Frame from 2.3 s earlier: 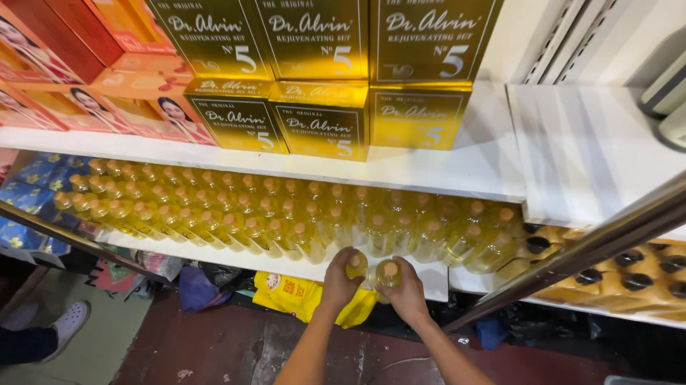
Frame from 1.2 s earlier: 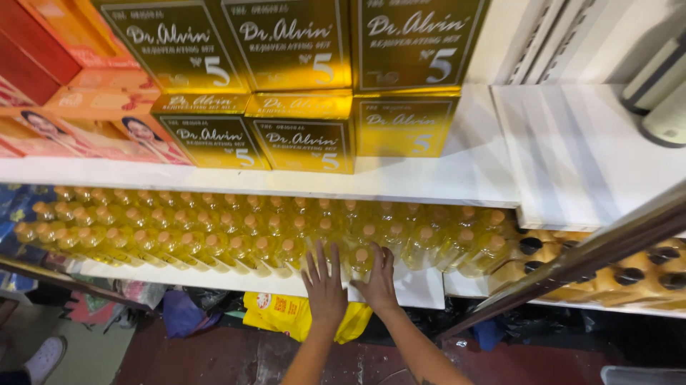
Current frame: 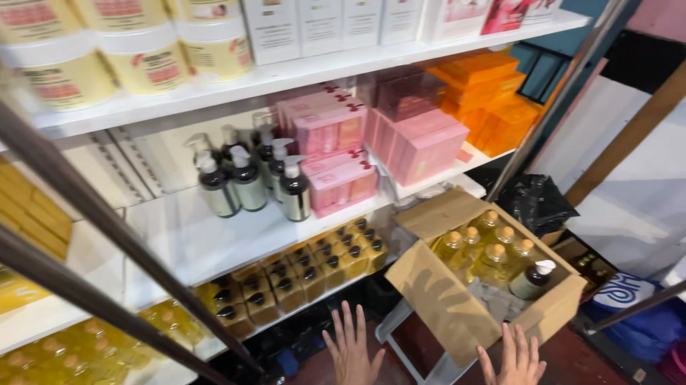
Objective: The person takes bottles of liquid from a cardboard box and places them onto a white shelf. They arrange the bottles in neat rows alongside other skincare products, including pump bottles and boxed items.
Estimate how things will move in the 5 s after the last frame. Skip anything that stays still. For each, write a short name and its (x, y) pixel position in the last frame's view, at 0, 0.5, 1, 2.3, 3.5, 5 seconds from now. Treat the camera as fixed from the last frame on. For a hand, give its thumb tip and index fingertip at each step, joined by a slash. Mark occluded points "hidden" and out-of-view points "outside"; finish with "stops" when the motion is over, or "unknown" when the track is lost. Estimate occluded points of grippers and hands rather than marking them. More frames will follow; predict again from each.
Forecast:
yellow liquid bottle with peach cap: (447, 249) (447, 249) (447, 249) (456, 257) (303, 354) outside
yellow liquid bottle with peach cap: (465, 246) (465, 246) (465, 246) (465, 246) (448, 257) outside
left hand: (383, 351)/(356, 305) (427, 307)/(408, 264) (450, 264)/(437, 229) (477, 257)/(453, 237) (325, 349)/(293, 341) outside
right hand: (476, 348)/(502, 327) (492, 320)/(517, 299) (478, 271)/(498, 245) (474, 235)/(467, 225) (447, 270)/(456, 255) outside

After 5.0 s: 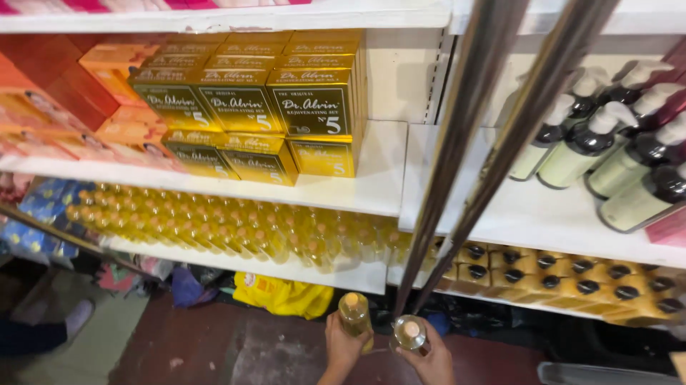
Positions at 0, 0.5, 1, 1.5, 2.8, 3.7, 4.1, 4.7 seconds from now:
yellow liquid bottle with peach cap: (356, 319) (337, 277) (339, 264) (339, 256) hidden hidden hidden hidden
yellow liquid bottle with peach cap: (409, 335) (365, 286) (359, 265) (354, 259) hidden hidden hidden hidden
left hand: (370, 334)/(345, 311) (349, 292)/(331, 272) (347, 279)/(332, 256) (344, 274)/(330, 263) outside/(623, 350) outside outside outside
right hand: (398, 350)/(417, 319) (355, 295)/(372, 278) (350, 274)/(368, 256) (351, 270)/(360, 245) outside outside outside outside

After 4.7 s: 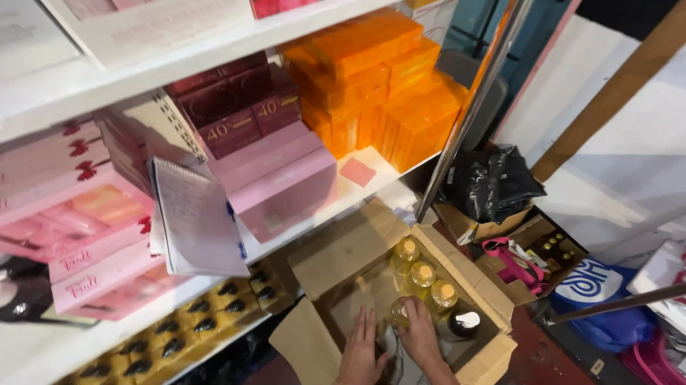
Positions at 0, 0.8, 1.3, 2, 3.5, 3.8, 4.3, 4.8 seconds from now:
yellow liquid bottle with peach cap: (403, 313) (364, 342) outside outside outside outside outside outside
yellow liquid bottle with peach cap: (441, 298) (434, 298) (427, 306) outside outside outside outside outside
left hand: (388, 358)/(371, 311) (386, 354)/(372, 343) outside outside outside outside outside outside
right hand: (399, 328)/(401, 300) (436, 311)/(446, 278) (426, 313)/(442, 284) outside/(282, 373) outside outside outside outside

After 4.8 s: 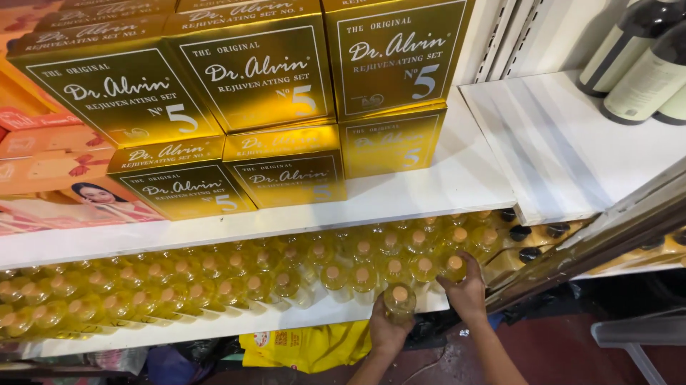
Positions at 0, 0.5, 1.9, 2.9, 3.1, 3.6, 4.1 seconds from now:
yellow liquid bottle with peach cap: (399, 303) (362, 319) (313, 290) hidden hidden hidden hidden
left hand: (415, 320)/(391, 291) (378, 329)/(356, 305) (328, 300)/(297, 289) (590, 362)/(568, 310) outside outside outside
right hand: (438, 279)/(460, 252) (404, 293)/(436, 260) (372, 293)/(352, 259) outside outside outside outside

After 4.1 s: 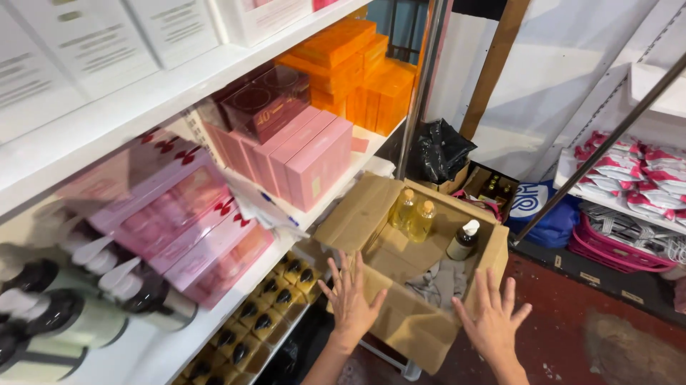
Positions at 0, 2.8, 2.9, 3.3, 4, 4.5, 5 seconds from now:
yellow liquid bottle with peach cap: (403, 210) hidden hidden outside outside outside outside
yellow liquid bottle with peach cap: (422, 221) (400, 238) (380, 269) outside outside outside outside
right hand: (454, 302)/(481, 270) (412, 234)/(416, 214) (394, 262)/(398, 240) outside outside outside outside

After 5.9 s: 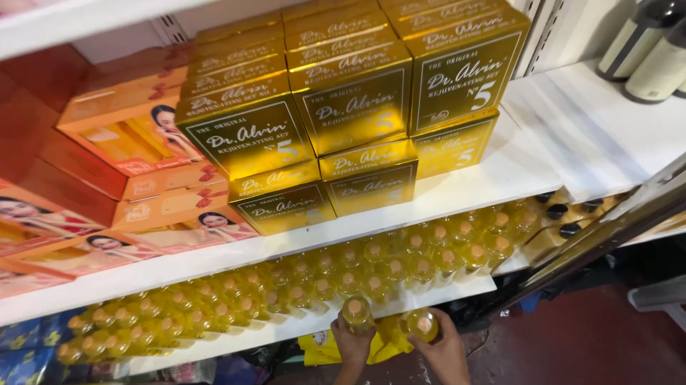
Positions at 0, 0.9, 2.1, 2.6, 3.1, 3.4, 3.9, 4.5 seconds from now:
yellow liquid bottle with peach cap: (357, 314) (365, 308) (364, 301) (358, 304) (366, 304) (362, 307) (363, 310) (354, 303)
yellow liquid bottle with peach cap: (419, 325) (394, 293) (388, 290) stops
left hand: (374, 330)/(346, 308) (380, 319)/(348, 300) (378, 306)/(351, 288) (370, 310)/(350, 289) (374, 316)/(363, 292) (369, 317)/(356, 294) (378, 322)/(348, 295) (368, 316)/(342, 295)
right hand: (410, 339)/(428, 311) (383, 302)/(410, 282) (386, 308)/(396, 278) (381, 306)/(392, 275) (400, 302)/(390, 275) (391, 309)/(395, 280) (384, 307)/(395, 274) (397, 332)/(426, 299)

